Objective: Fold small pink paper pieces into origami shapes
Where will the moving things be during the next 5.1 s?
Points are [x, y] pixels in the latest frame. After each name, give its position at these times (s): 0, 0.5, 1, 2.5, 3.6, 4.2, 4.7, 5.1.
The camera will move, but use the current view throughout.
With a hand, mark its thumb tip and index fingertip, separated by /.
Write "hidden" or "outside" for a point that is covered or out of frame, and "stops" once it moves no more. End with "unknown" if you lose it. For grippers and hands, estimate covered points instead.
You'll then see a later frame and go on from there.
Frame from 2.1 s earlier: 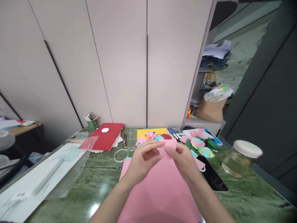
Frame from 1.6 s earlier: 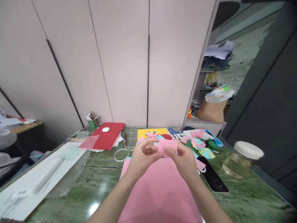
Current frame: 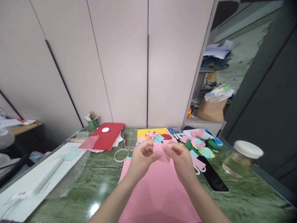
left hand: [163, 152]/[161, 149] [165, 155]/[160, 148] [163, 153]/[161, 150] [155, 149]/[155, 144] [150, 145]/[149, 145] [150, 144]/[149, 143] [151, 144]/[153, 141] [155, 150]/[155, 141]
right hand: [164, 147]/[169, 158] [168, 146]/[171, 157] [169, 145]/[173, 157] [167, 147]/[170, 155] [160, 154]/[160, 152] [163, 151]/[156, 149] [164, 154]/[155, 155] [166, 150]/[159, 149]

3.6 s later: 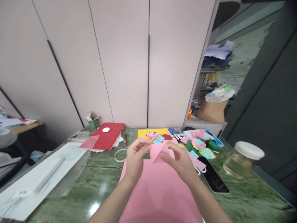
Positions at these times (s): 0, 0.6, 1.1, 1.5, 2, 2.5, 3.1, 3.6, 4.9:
small folded pink paper: [159, 151] [156, 150] [158, 150] [158, 148] [158, 151] [157, 154] [162, 156] [162, 154] [168, 152]
left hand: [151, 145]/[150, 145] [150, 144]/[150, 143] [152, 144]/[153, 141] [156, 150]/[156, 141] [154, 144]/[150, 143] [156, 146]/[153, 144] [163, 154]/[162, 149] [160, 152]/[157, 145] [161, 155]/[165, 147]
right hand: [161, 154]/[161, 152] [163, 151]/[156, 149] [164, 154]/[156, 155] [166, 150]/[160, 149] [169, 147]/[164, 140] [166, 156]/[161, 157] [164, 150]/[165, 150] [164, 150]/[168, 154] [165, 150]/[170, 159]

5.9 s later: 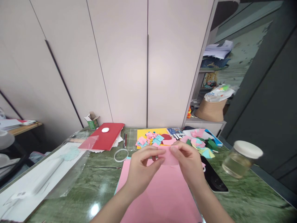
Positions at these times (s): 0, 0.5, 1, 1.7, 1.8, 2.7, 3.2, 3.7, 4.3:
small folded pink paper: [169, 155] [169, 155] [168, 153] [168, 153] [168, 153] [163, 153] [163, 152] [165, 151] [165, 148]
left hand: [163, 159]/[167, 153] [163, 159]/[167, 152] [162, 157]/[164, 148] [163, 157]/[161, 146] [162, 156]/[158, 142] [158, 150]/[156, 145] [155, 150]/[157, 152] [158, 152]/[161, 148] [159, 156]/[163, 144]
right hand: [171, 147]/[173, 156] [173, 145]/[175, 155] [167, 147]/[171, 157] [170, 145]/[175, 155] [170, 145]/[175, 155] [162, 151]/[163, 158] [159, 154]/[160, 163] [159, 154]/[161, 162] [161, 149]/[164, 157]

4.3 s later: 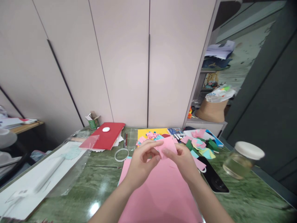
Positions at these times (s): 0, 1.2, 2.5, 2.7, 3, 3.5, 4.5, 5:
small folded pink paper: [167, 147] [170, 147] [166, 149] [166, 149] [162, 153] [162, 155] [163, 157] [165, 158]
left hand: [160, 156]/[165, 144] [163, 157]/[164, 144] [162, 153]/[158, 144] [161, 152]/[158, 144] [157, 147]/[152, 141] [160, 152]/[154, 146] [160, 152]/[158, 147] [158, 151]/[157, 149]
right hand: [163, 149]/[166, 156] [164, 150]/[165, 153] [169, 146]/[170, 152] [169, 147]/[170, 152] [162, 153]/[166, 158] [164, 151]/[166, 158] [163, 152]/[166, 158] [167, 149]/[171, 157]

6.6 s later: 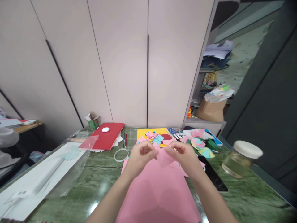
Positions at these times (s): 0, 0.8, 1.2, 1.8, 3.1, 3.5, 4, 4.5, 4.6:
small folded pink paper: [164, 157] [166, 158] [166, 158] [167, 159] [165, 151] [165, 152] [165, 155] stops
left hand: [159, 151]/[155, 155] [164, 153]/[160, 161] [164, 156]/[158, 160] [159, 158]/[156, 161] [162, 153]/[157, 156] [161, 151]/[154, 155] [160, 155]/[160, 159] [164, 156]/[158, 151] [163, 155]/[159, 149]
right hand: [165, 147]/[169, 156] [163, 154]/[167, 160] [162, 156]/[169, 163] [164, 158]/[164, 162] [164, 153]/[168, 159] [170, 151]/[167, 154] [164, 151]/[166, 156] [164, 151]/[170, 158] [163, 150]/[169, 158]

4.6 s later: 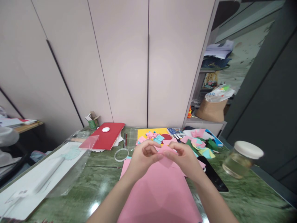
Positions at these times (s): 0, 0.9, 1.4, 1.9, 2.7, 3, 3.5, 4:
small folded pink paper: [166, 155] [159, 154] [159, 155] [161, 155] stops
left hand: [164, 155]/[160, 149] [160, 152]/[156, 145] stops
right hand: [164, 150]/[169, 158] [173, 151]/[165, 154] [169, 158]/[166, 160] [165, 151]/[167, 153] [165, 150]/[165, 149] [165, 149]/[165, 147] [163, 154]/[163, 151] [161, 152]/[158, 151]

